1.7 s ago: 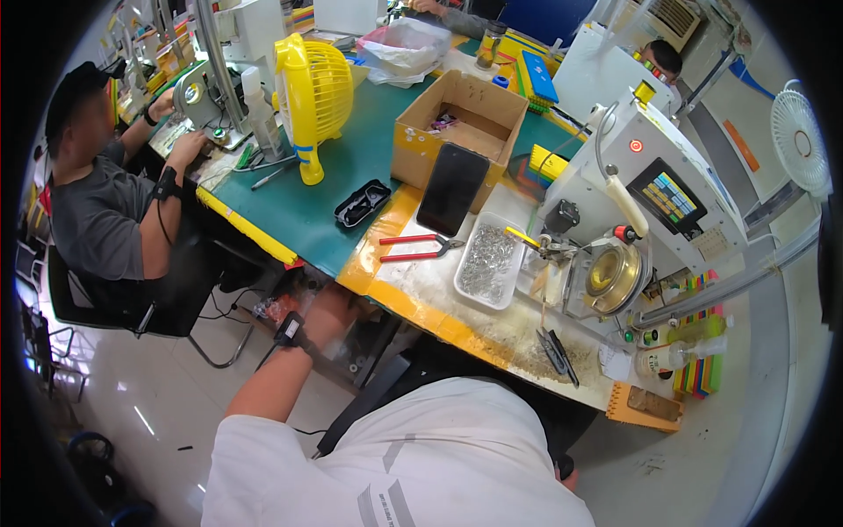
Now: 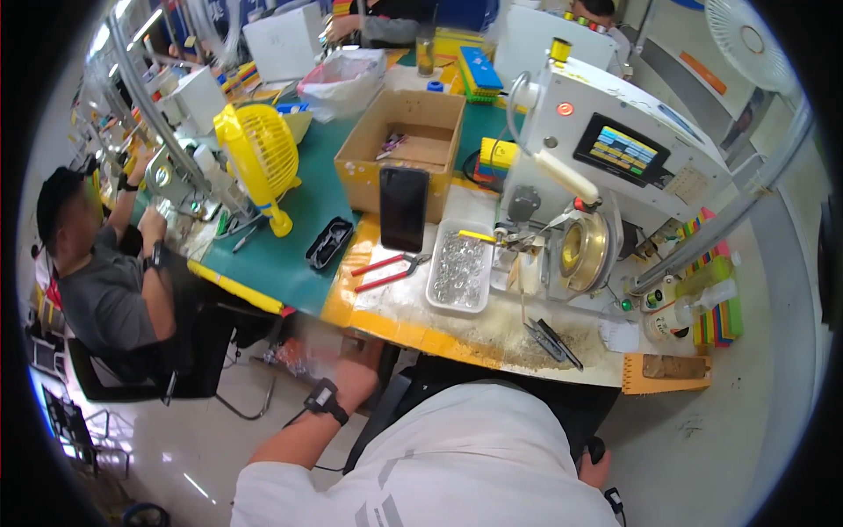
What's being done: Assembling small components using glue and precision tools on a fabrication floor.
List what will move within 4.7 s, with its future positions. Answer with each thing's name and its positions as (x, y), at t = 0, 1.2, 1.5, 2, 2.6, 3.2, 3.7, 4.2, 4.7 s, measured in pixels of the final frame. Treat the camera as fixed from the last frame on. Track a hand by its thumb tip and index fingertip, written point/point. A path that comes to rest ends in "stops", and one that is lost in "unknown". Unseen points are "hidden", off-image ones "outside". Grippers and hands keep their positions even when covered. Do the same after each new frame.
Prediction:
left hand: (368, 367)/(375, 344) (389, 328)/(387, 308) (386, 325)/(380, 304) unknown

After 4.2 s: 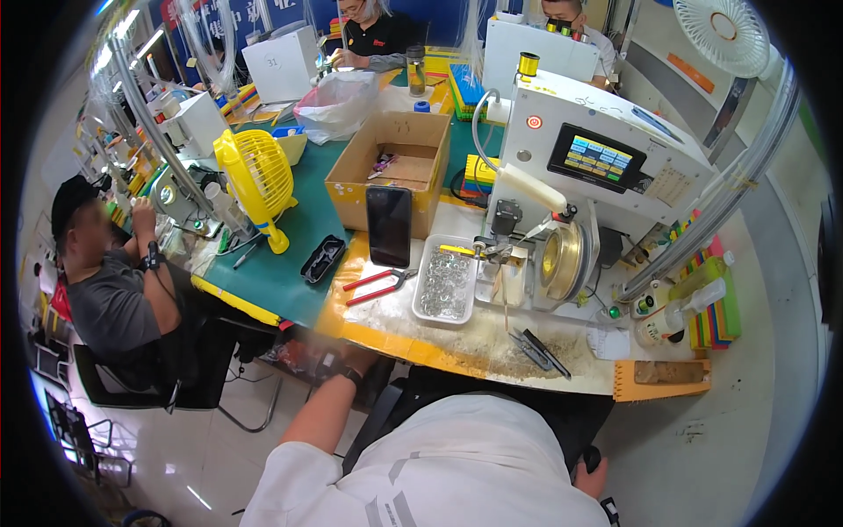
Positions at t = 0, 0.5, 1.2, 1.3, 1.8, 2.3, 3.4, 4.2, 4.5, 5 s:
small black snack packet: hidden hidden hidden hidden hidden hidden hidden (466, 401) (489, 412) (510, 413)
left hand: (387, 338)/(379, 317) (388, 340)/(379, 319) (379, 344)/(375, 324) (375, 346)/(373, 328) (389, 345)/(382, 323) (389, 342)/(383, 320) (380, 356)/(368, 335) (446, 431)/(467, 414) (426, 426)/(445, 416) (362, 369)/(348, 346)
right hand: (582, 464)/(599, 457) (582, 462)/(596, 458) (582, 460)/(594, 457) (584, 461)/(594, 460) (585, 462)/(594, 461) (584, 462)/(594, 460) (584, 463)/(593, 461) (507, 405)/(494, 397) (492, 407)/(490, 403) (513, 409)/(514, 407)

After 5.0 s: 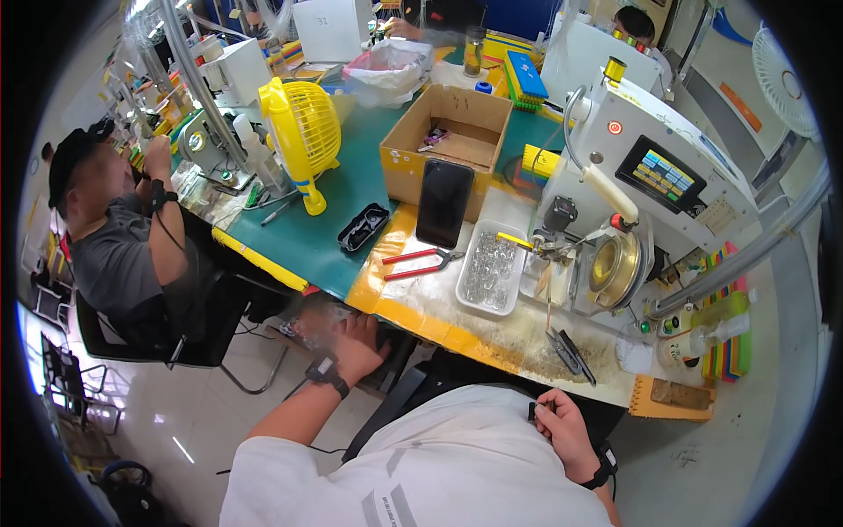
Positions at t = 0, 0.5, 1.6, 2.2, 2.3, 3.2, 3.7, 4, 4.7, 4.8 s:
small black snack packet: (532, 411) (535, 410) (530, 405) (533, 410) (530, 411) (543, 439) (581, 403) (666, 484) hidden hidden
left hand: (383, 345)/(372, 320) (367, 400)/(370, 373) (382, 325)/(380, 310) (496, 409)/(495, 405) (519, 415)/(512, 409) (538, 429)/(533, 425) (527, 457)/(526, 448) (528, 443)/(523, 437) (531, 438)/(523, 431) (528, 437)/(522, 429)
right hand: (536, 408)/(537, 405) (540, 405)/(539, 404) (535, 404)/(533, 399) (531, 416)/(531, 405) (524, 421)/(527, 413) (549, 417)/(544, 427) (596, 386)/(584, 393) (685, 457)/(674, 455) unknown

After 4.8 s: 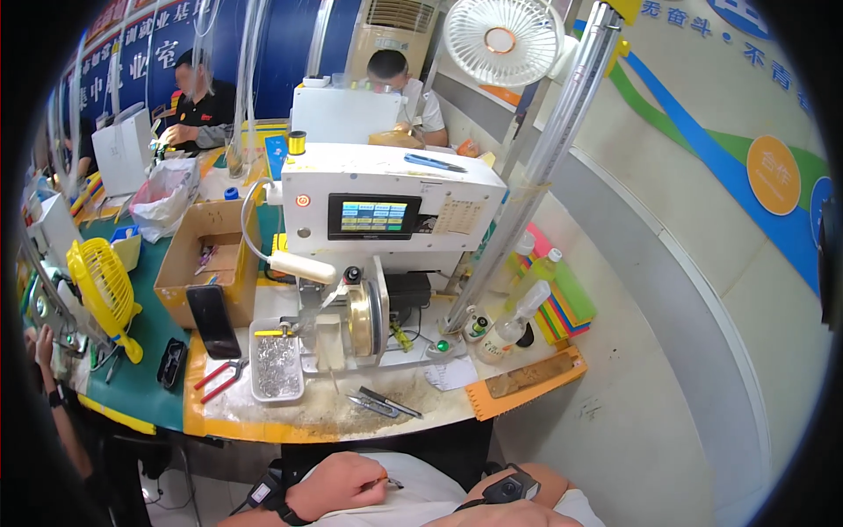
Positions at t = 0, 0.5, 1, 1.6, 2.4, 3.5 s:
small black snack packet: hidden hidden hidden (384, 445) (211, 249) hidden
torn foil wrapper strip: (394, 484) (385, 482) (381, 481) (369, 469) hidden hidden
left hand: (384, 488)/(376, 484) (375, 485)/(368, 483) (372, 483)/(365, 480) (352, 466)/(352, 466) (200, 252)/(194, 254) (316, 488)/(320, 483)
right hand: outside outside outside (382, 440)/(386, 440) (362, 452)/(353, 447) outside

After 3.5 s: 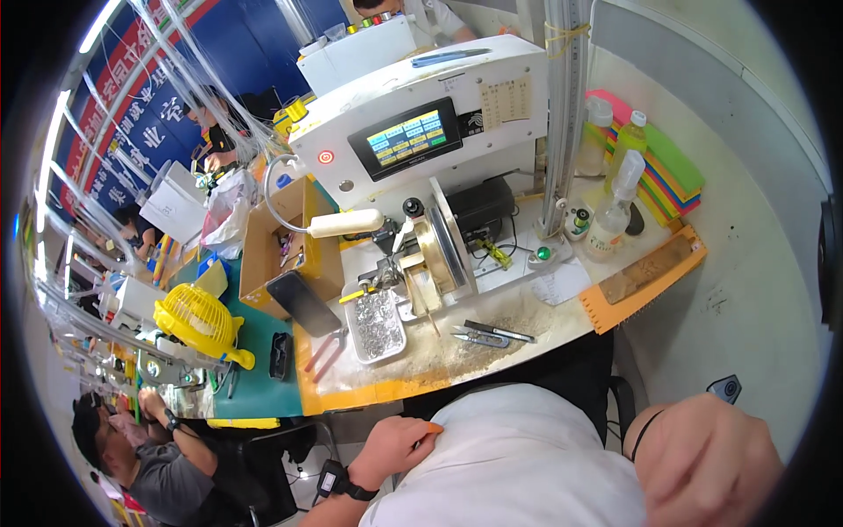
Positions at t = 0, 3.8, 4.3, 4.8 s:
left hand: (434, 437)/(438, 431) (395, 422)/(379, 423) (397, 423)/(383, 434) (405, 430)/(391, 427)

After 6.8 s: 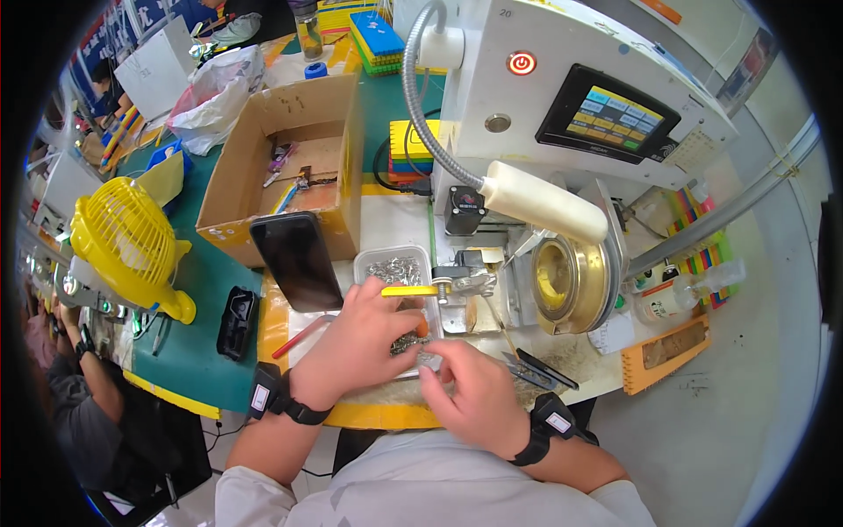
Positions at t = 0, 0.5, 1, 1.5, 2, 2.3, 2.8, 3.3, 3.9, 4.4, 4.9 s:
clump of small metal hooks: (406, 344) (405, 346) (407, 347) (402, 348) (403, 357) (426, 349) (472, 287) hidden hidden hidden hidden
single small metal hook: hidden hidden (433, 344) (436, 345) (435, 353) (477, 357) (517, 357) (492, 280) (484, 274) hidden hidden
left hand: (418, 348)/(420, 332) (419, 347)/(418, 338) (420, 351)/(414, 339) (416, 347)/(414, 338) (420, 358)/(417, 348) (447, 351)/(453, 328) (485, 284)/(480, 265) (442, 286)/(448, 245) (436, 311)/(462, 291) (434, 302)/(449, 275) (446, 304)/(447, 267)
right hand: (429, 375)/(436, 355) (428, 373)/(437, 368) (435, 355)/(441, 345) (440, 355)/(446, 349) (437, 359)/(444, 348) (472, 361)/(481, 351) (514, 365)/(530, 350) (493, 286)/(494, 285) (488, 283)/(484, 286) (482, 277)/(472, 282) (468, 276)/(459, 279)

